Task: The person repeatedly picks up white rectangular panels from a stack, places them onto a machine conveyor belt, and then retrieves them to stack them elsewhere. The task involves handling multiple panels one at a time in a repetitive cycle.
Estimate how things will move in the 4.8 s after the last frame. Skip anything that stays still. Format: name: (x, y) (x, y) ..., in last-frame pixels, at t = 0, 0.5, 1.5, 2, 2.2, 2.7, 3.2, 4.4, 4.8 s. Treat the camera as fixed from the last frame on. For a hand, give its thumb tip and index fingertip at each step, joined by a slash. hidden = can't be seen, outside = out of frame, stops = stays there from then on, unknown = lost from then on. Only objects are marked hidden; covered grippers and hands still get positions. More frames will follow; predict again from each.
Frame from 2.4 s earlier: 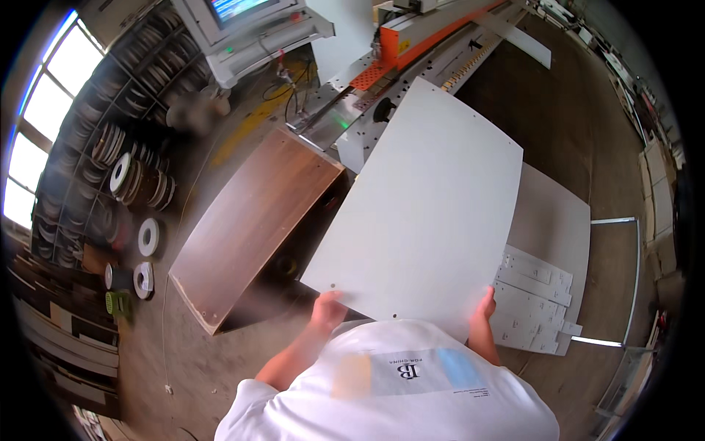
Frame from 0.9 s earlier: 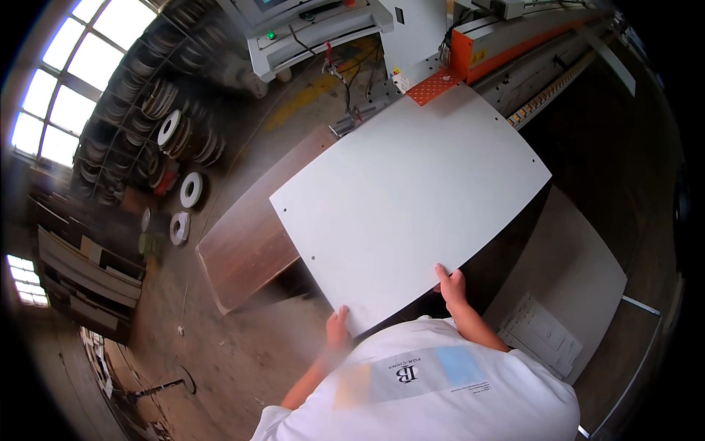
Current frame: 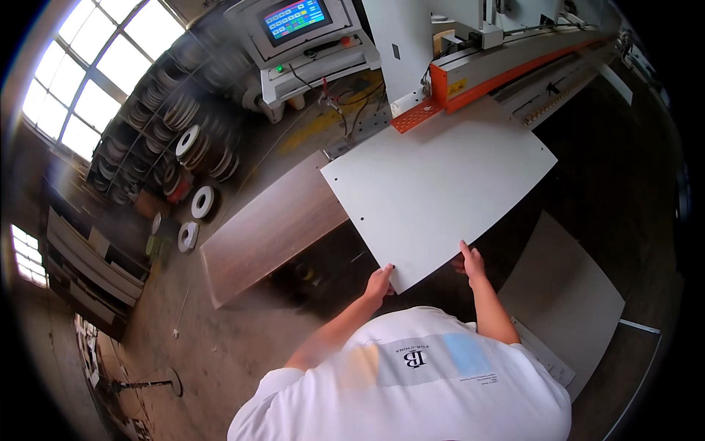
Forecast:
large white drilled panel: (441, 187) (530, 131) (530, 131) (530, 131) (530, 131) (530, 131) hidden hidden hidden
left hand: (391, 264)/(396, 272) (359, 289)/(356, 290) (363, 270)/(361, 273) (378, 272)/(376, 272) (409, 277)/(407, 277) (458, 307)/(458, 302) (511, 342)/(521, 330) (495, 352)/(505, 343) (501, 356)/(503, 348)
right hand: (462, 242)/(460, 250) (474, 312)/(469, 317) (428, 355)/(422, 359) (422, 372)/(417, 373) (440, 374)/(434, 373) (439, 383)/(432, 384) (459, 391)/(442, 403) (473, 384)/(459, 397) (477, 384)/(464, 392)

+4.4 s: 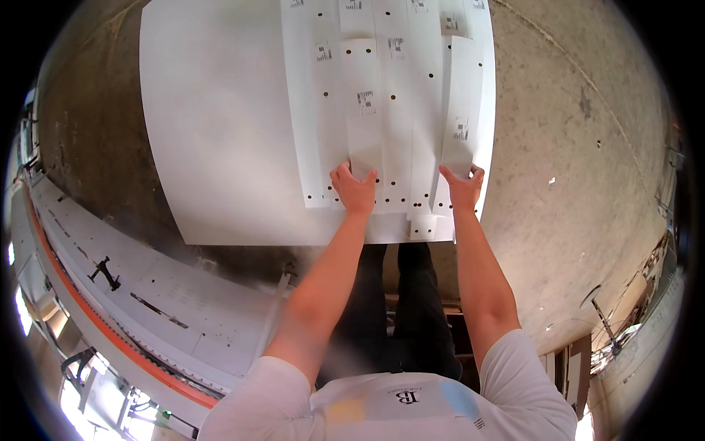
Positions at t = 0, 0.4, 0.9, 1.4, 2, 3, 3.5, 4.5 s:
bundle of short white strips: (459, 123) (458, 123) (474, 141) (449, 130) (444, 120) (436, 125) (428, 164) (402, 304)
left hand: (374, 171)/(348, 161) (372, 168)/(357, 168) (418, 191)/(407, 183) (389, 174)/(370, 159) (397, 159)/(386, 166) (429, 168)/(414, 154) (424, 223)/(415, 206) (406, 287)/(425, 254)
right hand: (443, 165)/(472, 165) (441, 169)/(462, 168) (451, 193)/(463, 188) (439, 180)/(450, 167) (428, 172)/(437, 162) (435, 173)/(449, 158) (425, 236)/(430, 220) (482, 337)/(488, 297)

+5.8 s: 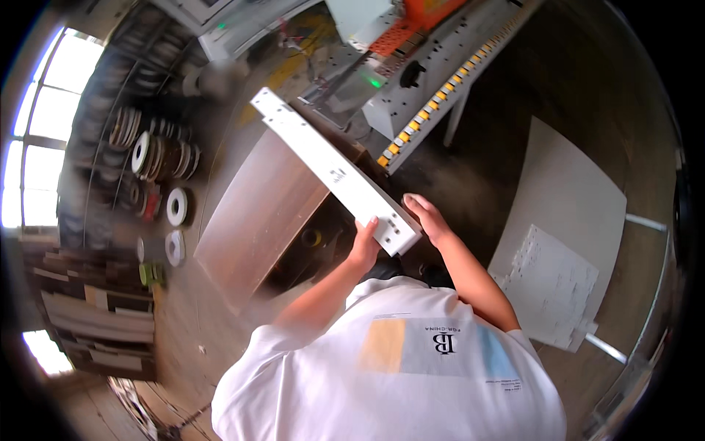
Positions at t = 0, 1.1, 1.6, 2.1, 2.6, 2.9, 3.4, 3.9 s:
bundle of short white strips: (336, 171) (347, 139) stops
left hand: (370, 213)/(368, 204) (471, 236)/(465, 232) (533, 238)/(535, 225) (541, 236)/(537, 227) (533, 251)/(534, 240) (534, 254)/(535, 240) stops
right hand: (407, 201)/(402, 200) (487, 314)/(482, 317) (508, 295)/(508, 304) (508, 289)/(511, 303) stops

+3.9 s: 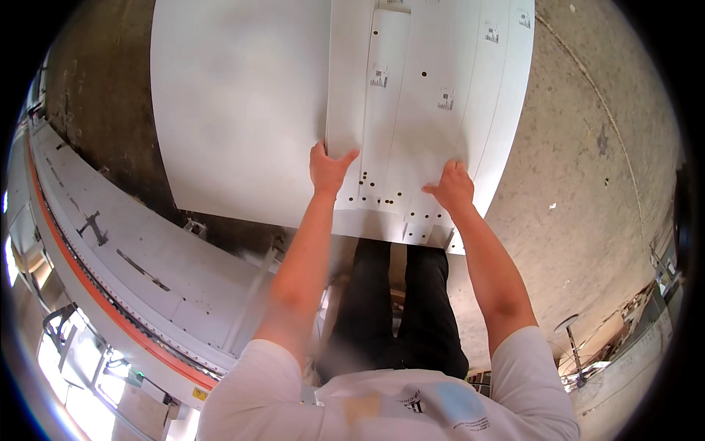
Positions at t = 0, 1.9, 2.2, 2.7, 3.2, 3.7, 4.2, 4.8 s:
small stack of long white strips: (347, 94) (264, 184) (265, 165) (295, 149) (281, 213) (291, 349) outside (358, 424)
small stack of short white strips: (381, 108) (364, 101) (366, 98) (371, 89) (397, 147) (376, 218) (266, 350) (335, 422)
left hand: (358, 152)/(333, 143) (331, 222)/(307, 210) (314, 204)/(286, 203) (325, 229)/(316, 222) (324, 267)/(322, 255) (363, 361)/(353, 350) (419, 423)/(412, 412) (370, 402)/(369, 391)
right hand: (428, 189)/(450, 171) (351, 188)/(345, 178) (357, 141)/(391, 132) (349, 135)/(367, 140) (413, 226)/(446, 205) (453, 284)/(469, 247) (389, 349)/(360, 333) (379, 419)/(347, 422)

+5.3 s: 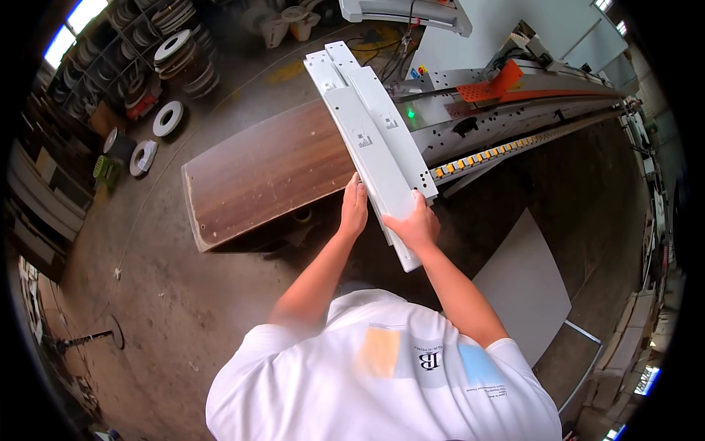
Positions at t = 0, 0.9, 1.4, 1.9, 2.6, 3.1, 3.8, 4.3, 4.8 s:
small stack of long white strips: (346, 141) (358, 146) (366, 157) stops
small stack of short white strips: (372, 165) (384, 115) (396, 138) stops
bundle of long white strips: (470, 367) (470, 367) (470, 367) (470, 367) (470, 367) (454, 357) (462, 383) (464, 365) (467, 369)
left hand: (366, 187)/(356, 174) (371, 174)/(346, 154) (339, 220)/(340, 223) (405, 281)/(404, 274) (458, 316)/(464, 307) (444, 322)/(448, 317) (450, 338)/(461, 325) (438, 340)/(445, 329) (447, 348)/(445, 336)
right hand: (390, 221)/(417, 195) (389, 157)/(416, 146) (423, 236)/(443, 218) (415, 362)/(414, 364) (425, 358)/(411, 359) (421, 365)/(401, 362) (428, 360)/(416, 368) (428, 347)/(420, 354) (434, 355)/(426, 354)

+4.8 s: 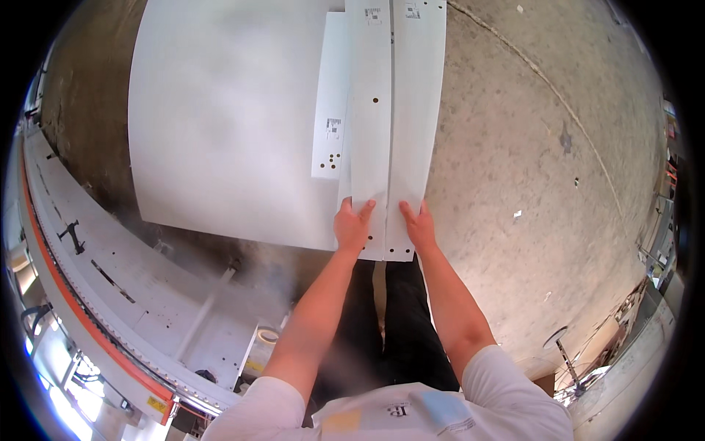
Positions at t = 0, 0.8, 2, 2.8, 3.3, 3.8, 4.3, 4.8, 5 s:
bundle of long white strips: (390, 127) (471, 268) outside (320, 440) (322, 440) hidden hidden hidden hidden
short white drilled strip: (331, 97) (331, 97) (331, 97) (331, 97) (331, 97) (331, 97) (331, 124) (317, 118) (318, 121)
long white drilled strip: hidden (420, 118) (420, 118) (420, 118) (420, 118) (420, 118) (424, 149) (421, 124) (421, 114)
left hand: (376, 201)/(359, 201) (381, 191)/(430, 183) outside/(342, 435) (334, 428)/(329, 418) (362, 370)/(366, 366) (348, 291)/(343, 281) (340, 170)/(336, 148) (319, 189)/(301, 167) (320, 201)/(299, 179)
right hand: (402, 202)/(407, 196) (472, 353)/(495, 327) (398, 405)/(379, 387) (368, 361)/(369, 345) (464, 279)/(471, 271) (422, 239)/(439, 223) (402, 218)/(433, 202) (385, 186)/(427, 167) (385, 187)/(430, 168)

